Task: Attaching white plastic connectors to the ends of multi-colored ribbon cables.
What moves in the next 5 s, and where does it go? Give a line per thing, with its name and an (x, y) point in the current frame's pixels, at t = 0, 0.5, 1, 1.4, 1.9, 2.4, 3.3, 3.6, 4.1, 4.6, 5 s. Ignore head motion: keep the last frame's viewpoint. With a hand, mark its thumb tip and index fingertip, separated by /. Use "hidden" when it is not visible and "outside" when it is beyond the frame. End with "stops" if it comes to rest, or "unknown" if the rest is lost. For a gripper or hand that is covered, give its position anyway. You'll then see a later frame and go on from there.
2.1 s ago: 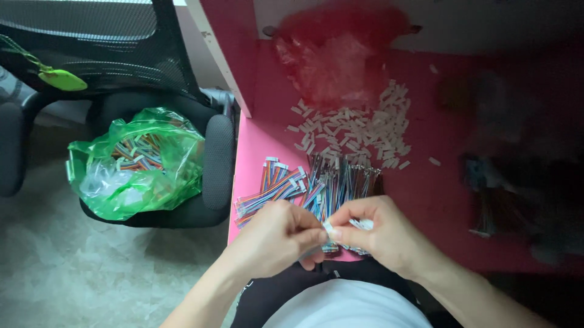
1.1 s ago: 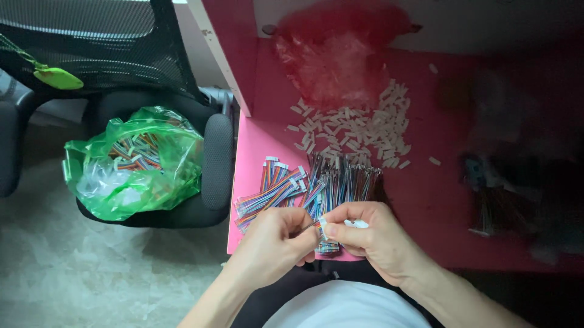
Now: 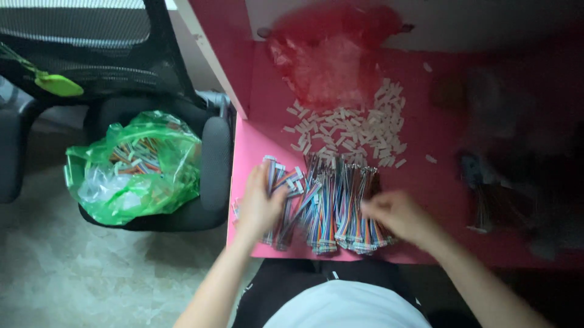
multi-colored ribbon cable: hidden (330, 205) (329, 190) (314, 234) (311, 253) (308, 251) (300, 251) (292, 255) (294, 277) (286, 273) (284, 272)
handful of white connectors: hidden hidden hidden hidden (374, 224) (368, 222) (358, 219) (356, 223) (353, 224) (374, 240) (376, 238)
white plastic connector: hidden hidden hidden hidden hidden hidden hidden (332, 210) (329, 235) (341, 237) (339, 232)
left hand: (284, 184)/(267, 166) (343, 242)/(335, 235) (338, 219)/(347, 220) (319, 193)/(329, 198) (330, 215)/(339, 219) (329, 217)/(336, 224) (323, 209)/(335, 216) (314, 219)/(324, 227) (329, 250)/(335, 262) (323, 248)/(326, 261) (325, 244)/(327, 258)
right hand: (366, 205)/(366, 215) (342, 231)/(352, 255) (338, 243)/(346, 260) (343, 230)/(338, 244) (348, 183)/(328, 198) (339, 188)/(331, 208) (344, 185)/(318, 189) (343, 206)/(324, 191) (337, 236)/(316, 224) (347, 231)/(333, 233) (347, 228)/(330, 229)

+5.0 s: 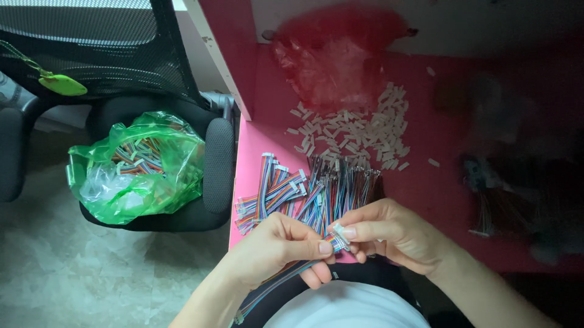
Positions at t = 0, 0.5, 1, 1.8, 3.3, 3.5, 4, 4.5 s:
multi-colored ribbon cable: (286, 273) (284, 273) (283, 272) (279, 271) (312, 242) (317, 230) (309, 228) (279, 190)
handful of white connectors: (379, 241) (378, 241) (375, 234) (371, 223) (366, 224) (363, 221) (359, 222) hidden
white plastic connector: (341, 233) (343, 236) (339, 233) (340, 231) (331, 228) (329, 221) (325, 221) (283, 177)
left hand: (327, 246)/(329, 260) (326, 245)/(328, 258) (330, 244)/(333, 254) (332, 245)/(332, 255) (324, 234)/(320, 253) (327, 226)/(321, 245) (324, 230)/(317, 247) (337, 251)/(314, 245)
right hand: (349, 230)/(333, 231) (352, 231)/(337, 232) (347, 229)/(334, 230) (349, 229)/(340, 232) (336, 232)/(332, 235) (335, 223)/(330, 226) (332, 222)/(323, 222) (366, 207)/(362, 214)

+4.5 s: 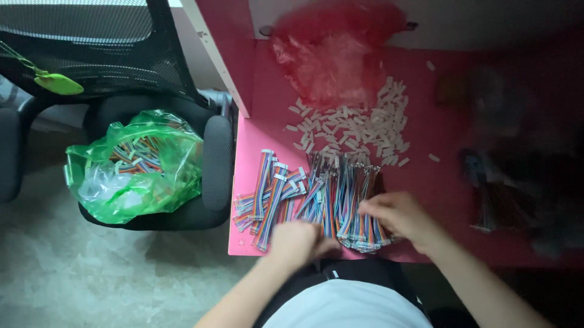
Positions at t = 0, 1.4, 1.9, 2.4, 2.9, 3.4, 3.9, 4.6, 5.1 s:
multi-colored ribbon cable: hidden (354, 191) (324, 213) (332, 248) (328, 246) (327, 252) (297, 238) (302, 260) (293, 267)
handful of white connectors: hidden hidden hidden hidden hidden hidden (361, 212) (371, 224) hidden
left hand: (336, 248)/(314, 242) (362, 226)/(373, 218) (313, 167)/(327, 165) (351, 211)/(362, 211) (347, 211)/(360, 212) (348, 216)/(358, 220) (320, 199)/(329, 202) (334, 234)/(343, 239) (337, 244)/(342, 252)
right hand: (366, 204)/(361, 211) (365, 239)/(368, 253) (350, 259)/(352, 274) (365, 179)/(351, 206) (358, 180)/(344, 206) (350, 188)/(341, 205) (366, 191)/(342, 179) (349, 228)/(335, 225) (362, 228)/(348, 230)

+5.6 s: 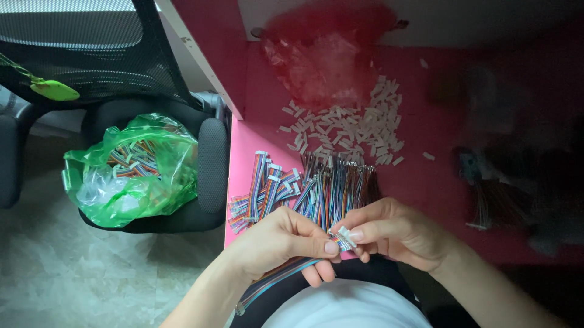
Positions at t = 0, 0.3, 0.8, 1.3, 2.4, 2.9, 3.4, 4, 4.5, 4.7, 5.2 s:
multi-colored ribbon cable: (285, 272) (285, 271) (285, 272) (282, 272) (310, 233) (262, 200) (256, 199) stops
multi-colored ribbon cable: hidden hidden hidden hidden hidden hidden hidden (344, 199) (319, 180) (304, 195) (310, 187)
handful of white connectors: hidden hidden hidden (370, 228) (360, 222) hidden hidden (365, 236) (365, 229) (359, 239) (359, 237)
white plastic connector: (347, 237) (347, 235) (346, 240) (334, 231) (332, 223) (275, 171) (267, 165) stops
left hand: (332, 247)/(336, 256) (334, 246)/(337, 257) (334, 248)/(337, 259) (334, 244)/(333, 256) (320, 233)/(316, 249) (282, 195)/(287, 202) (330, 233)/(334, 223) (336, 218)/(329, 203) (330, 208)/(342, 206) (290, 168)/(306, 167) (323, 212)/(337, 211)
right hand: (357, 232)/(338, 233) (356, 232)/(339, 230) (354, 235)/(339, 235) (341, 234)/(336, 236) (338, 225)/(331, 224) (347, 194)/(342, 193) (361, 207)/(358, 220) (350, 215)/(350, 231) (338, 228)/(341, 238) (333, 238)/(333, 249) (332, 235)/(337, 246)

